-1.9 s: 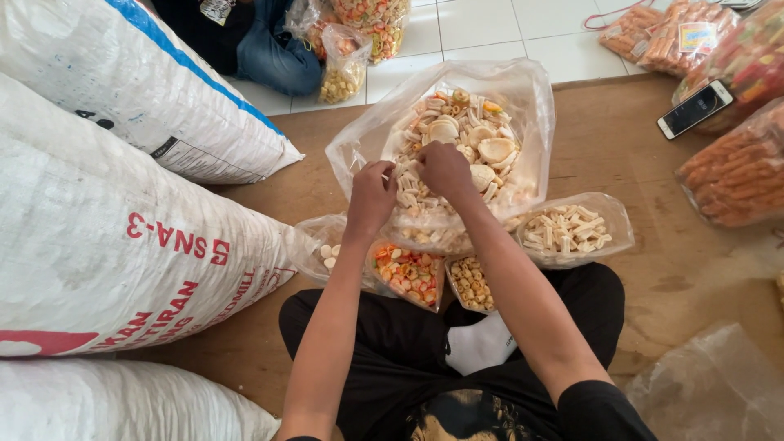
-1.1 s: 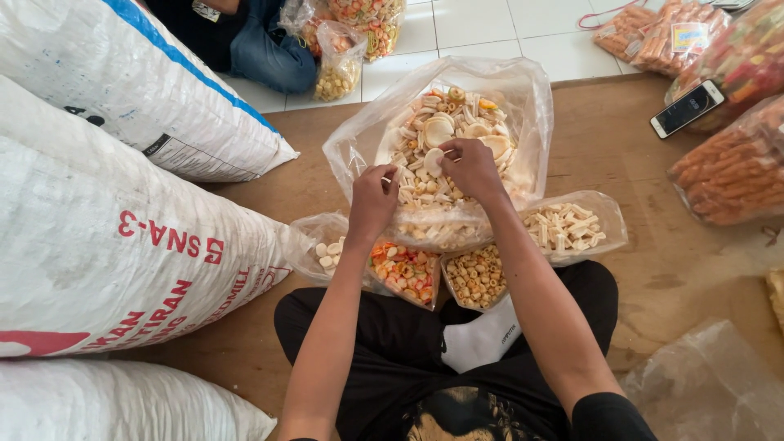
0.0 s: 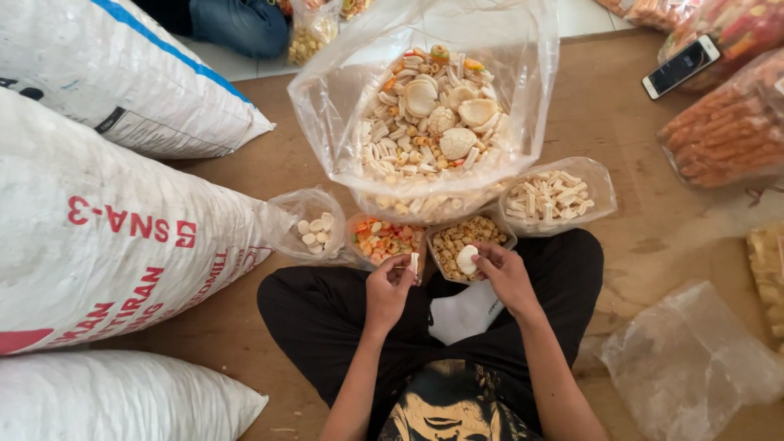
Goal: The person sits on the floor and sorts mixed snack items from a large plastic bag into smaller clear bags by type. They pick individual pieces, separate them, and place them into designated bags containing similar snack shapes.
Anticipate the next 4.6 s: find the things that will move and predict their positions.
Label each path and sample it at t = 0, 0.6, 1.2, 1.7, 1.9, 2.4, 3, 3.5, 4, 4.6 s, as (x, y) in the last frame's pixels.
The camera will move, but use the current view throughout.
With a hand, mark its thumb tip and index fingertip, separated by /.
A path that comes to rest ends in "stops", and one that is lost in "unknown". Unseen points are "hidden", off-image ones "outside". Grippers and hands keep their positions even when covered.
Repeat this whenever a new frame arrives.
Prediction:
white stick cracker: (414, 262) (532, 220) hidden hidden hidden hidden hidden hidden hidden hidden
round white cracker: (467, 258) (522, 268) (497, 262) (348, 250) (312, 228) hidden hidden hidden hidden hidden
left hand: (412, 271)/(411, 256) (532, 222)/(531, 216) (496, 257)/(487, 247) (344, 254)/(340, 250) (306, 233)/(302, 228) (342, 220)/(338, 217) (378, 147)/(378, 146) (372, 143)/(376, 149) (372, 141)/(384, 135) (381, 141)/(385, 131)
right hand: (473, 257)/(472, 245) (530, 268)/(527, 255) (502, 261)/(500, 250) (421, 265)/(418, 252) (409, 274)/(407, 260) (426, 248)/(416, 226) (391, 143)/(394, 139) (386, 145)/(387, 141) (392, 148)/(392, 143) (419, 103)/(418, 96)

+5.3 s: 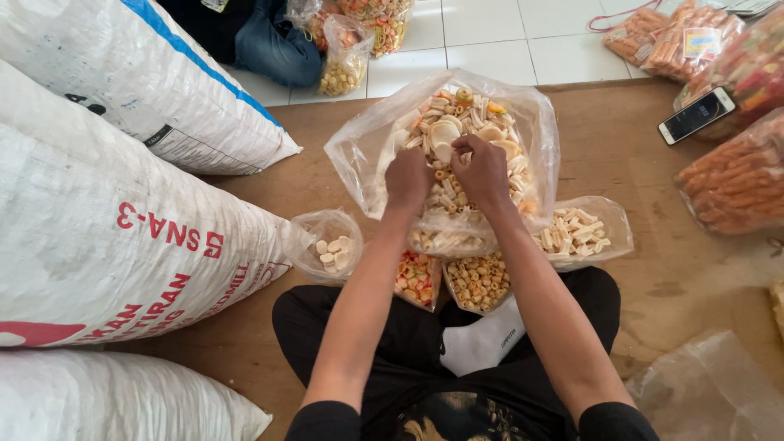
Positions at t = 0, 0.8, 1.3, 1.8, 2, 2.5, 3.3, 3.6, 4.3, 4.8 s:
round white cracker: hidden (407, 309) (378, 305) (313, 255) hidden hidden hidden hidden hidden hidden
round white cracker: (446, 153) (450, 303) (416, 291) (323, 243) hidden hidden hidden hidden hidden hidden
white stick cracker: hidden hidden hidden hidden hidden hidden hidden (403, 193) (406, 309) (469, 291)
white stick cracker: hidden hidden hidden hidden hidden hidden hidden (438, 188) (434, 304) (499, 280)
left hand: (431, 173)/(425, 172) (400, 315)/(401, 307) (370, 310)/(372, 303) (309, 258)/(306, 252) (310, 265)/(308, 258) (364, 226)/(370, 213) (421, 186)/(425, 181) (394, 193)/(401, 181) (400, 312)/(399, 301) (465, 295)/(466, 285)
right hand: (453, 156)/(452, 148) (463, 308)/(458, 299) (431, 292)/(424, 285) (333, 241)/(331, 235) (342, 250)/(338, 242) (379, 252)/(373, 242) (434, 200)/(440, 191) (436, 198)/(439, 183) (435, 302)/(435, 297) (496, 281)/(500, 277)

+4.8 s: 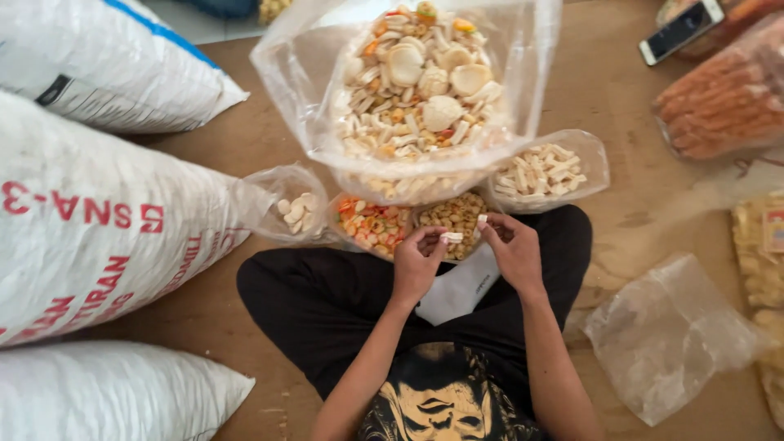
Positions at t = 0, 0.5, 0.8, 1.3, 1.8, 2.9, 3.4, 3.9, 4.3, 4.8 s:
white stick cracker: (451, 236) (545, 172) hidden hidden hidden hidden hidden hidden hidden hidden
white stick cracker: (481, 222) (571, 158) hidden hidden hidden hidden hidden hidden hidden hidden
white stick cracker: hidden hidden hidden hidden hidden (406, 248) (412, 245) (511, 192) hidden hidden
white stick cracker: hidden hidden hidden hidden hidden (438, 237) (448, 238) (530, 177) hidden hidden
left hand: (448, 241)/(447, 230) (547, 176)/(552, 161) (528, 187)/(527, 168) (398, 121)/(408, 106) (396, 130)/(394, 126) (408, 252)/(403, 243) (415, 252)/(407, 244) (514, 200)/(517, 194) (538, 162)/(547, 143) (444, 123)/(452, 113)
right hand: (479, 223)/(482, 219) (565, 162)/(577, 153) (559, 173)/(572, 159) (428, 120)/(424, 105) (415, 129)/(405, 119) (441, 243)/(439, 234) (452, 245)/(450, 234) (531, 184)/(533, 176) (565, 151)/(581, 135) (494, 113)/(496, 97)

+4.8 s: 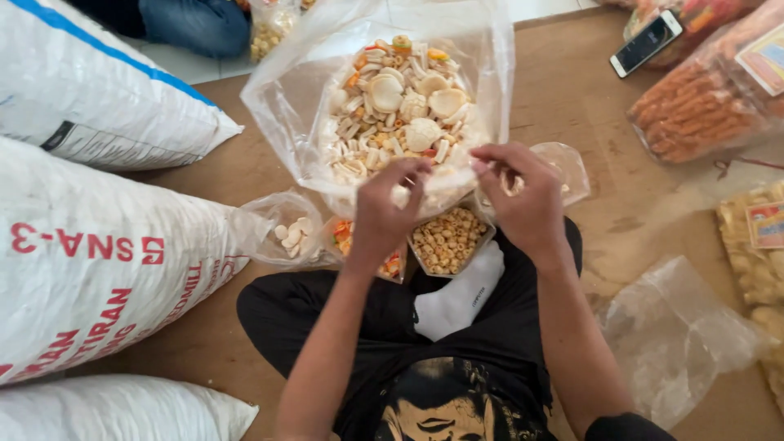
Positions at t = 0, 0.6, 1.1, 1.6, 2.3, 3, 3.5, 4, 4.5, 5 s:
white stick cracker: hidden hidden (374, 123) (535, 146) hidden hidden hidden hidden hidden hidden
white stick cracker: hidden hidden (391, 108) (562, 117) hidden hidden hidden hidden hidden hidden
round white cracker: hidden hidden hidden hidden hidden hidden hidden hidden (379, 142) (261, 191)
round white cracker: hidden hidden hidden hidden hidden hidden hidden hidden (399, 140) (278, 168)
left hand: (424, 177)/(432, 167) (375, 160)/(372, 154) (378, 130)/(372, 116) (540, 151)/(547, 127) (519, 192)/(524, 178) (427, 146)/(436, 130) (374, 150)/(377, 153) (381, 157)/(379, 153) (380, 146)/(377, 140) (263, 195)/(253, 187)
right hand: (472, 166)/(472, 152) (398, 148)/(399, 140) (394, 118)/(394, 102) (562, 130)/(568, 106) (536, 186)/(543, 170) (450, 154)/(448, 133) (387, 168)/(402, 155) (398, 160)/(404, 155) (400, 137)/(397, 126) (278, 169)/(272, 157)

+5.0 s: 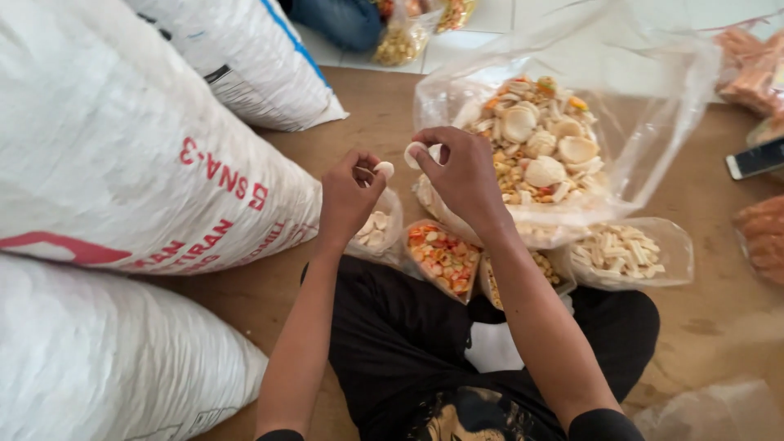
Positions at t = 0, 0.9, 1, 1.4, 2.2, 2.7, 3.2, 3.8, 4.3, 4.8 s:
white stick cracker: hidden hidden hidden hidden hidden (475, 133) (646, 163) (629, 250) hidden hidden
left hand: (385, 175)/(378, 165) (348, 214)/(345, 204) (356, 204)/(354, 195) (435, 169)/(438, 146) (445, 162)/(443, 158) (463, 144)/(457, 137) (615, 172)/(614, 156) (610, 252)/(616, 237) (626, 245)/(630, 236) (444, 154)/(447, 154)
right hand: (415, 155)/(414, 142) (359, 203)/(356, 189) (356, 203)/(354, 188) (455, 151)/(448, 139) (457, 155)/(462, 152) (473, 142)/(482, 145) (635, 177)/(651, 177) (629, 255)/(642, 249) (674, 203)/(682, 192) (470, 164)/(467, 154)

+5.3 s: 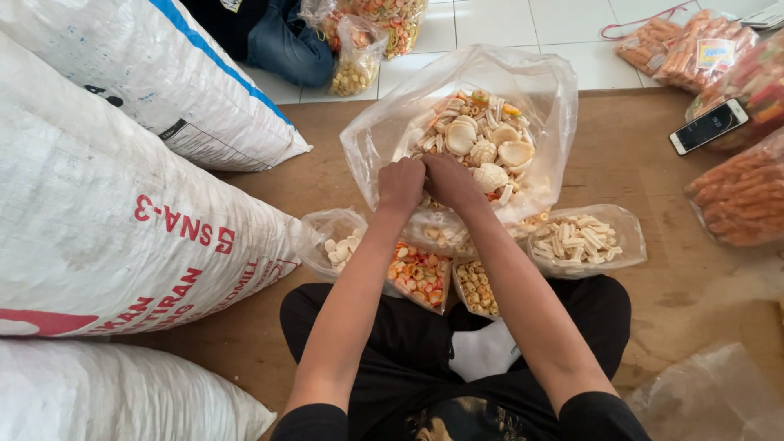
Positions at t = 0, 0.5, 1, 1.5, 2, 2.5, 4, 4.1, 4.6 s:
round white cracker: hidden hidden hidden hidden hidden hidden (473, 288) (486, 287) (550, 296)
white stick cracker: hidden hidden hidden hidden hidden (458, 169) (545, 264) (556, 261) (607, 267)
left hand: (413, 178)/(414, 182) (415, 176)/(416, 182) (410, 178)/(412, 186) (418, 162)/(428, 158) (420, 181)/(423, 178) (425, 182)/(437, 181) (460, 292)/(469, 286) (474, 290)/(483, 285) (537, 294)/(545, 291)
right hand: (425, 185)/(424, 175) (428, 182)/(427, 176) (445, 181)/(445, 168) (453, 175)/(454, 162) (453, 176)/(454, 164) (457, 175)/(457, 162) (548, 269)/(553, 254) (559, 270)/(566, 254) (607, 275)/(617, 262)

